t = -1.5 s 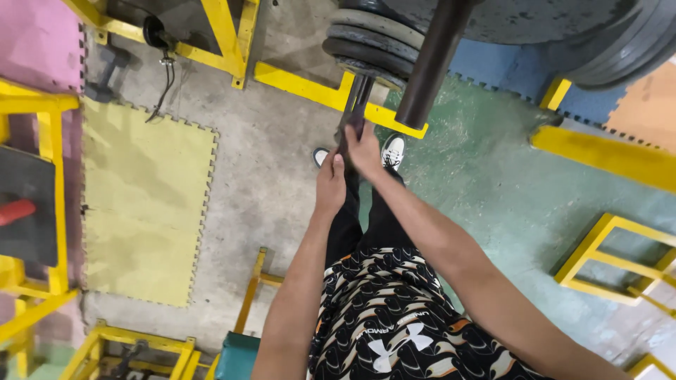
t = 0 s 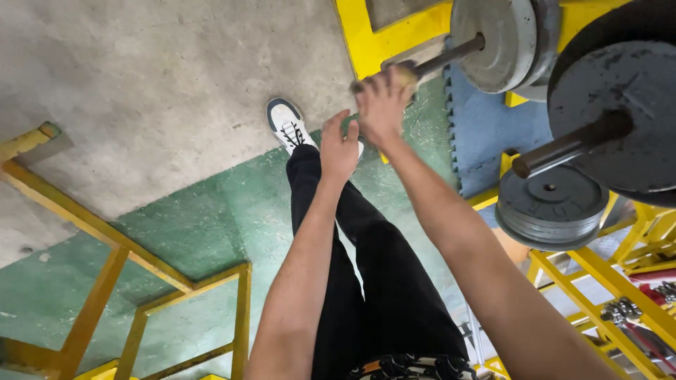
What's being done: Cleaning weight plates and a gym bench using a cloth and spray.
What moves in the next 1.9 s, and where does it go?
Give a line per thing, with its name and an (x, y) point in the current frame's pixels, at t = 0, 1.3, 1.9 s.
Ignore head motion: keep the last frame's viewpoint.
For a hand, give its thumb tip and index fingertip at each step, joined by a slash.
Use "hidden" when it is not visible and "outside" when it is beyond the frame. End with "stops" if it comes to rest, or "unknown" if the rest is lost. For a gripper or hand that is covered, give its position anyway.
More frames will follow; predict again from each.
dark cleaning cloth: (395, 73) (411, 64) (433, 45)
left hand: (355, 124)/(348, 111) (339, 120)/(330, 105) (339, 124)/(328, 109)
right hand: (365, 94)/(370, 81) (405, 65)/(410, 53) (430, 50)/(444, 35)

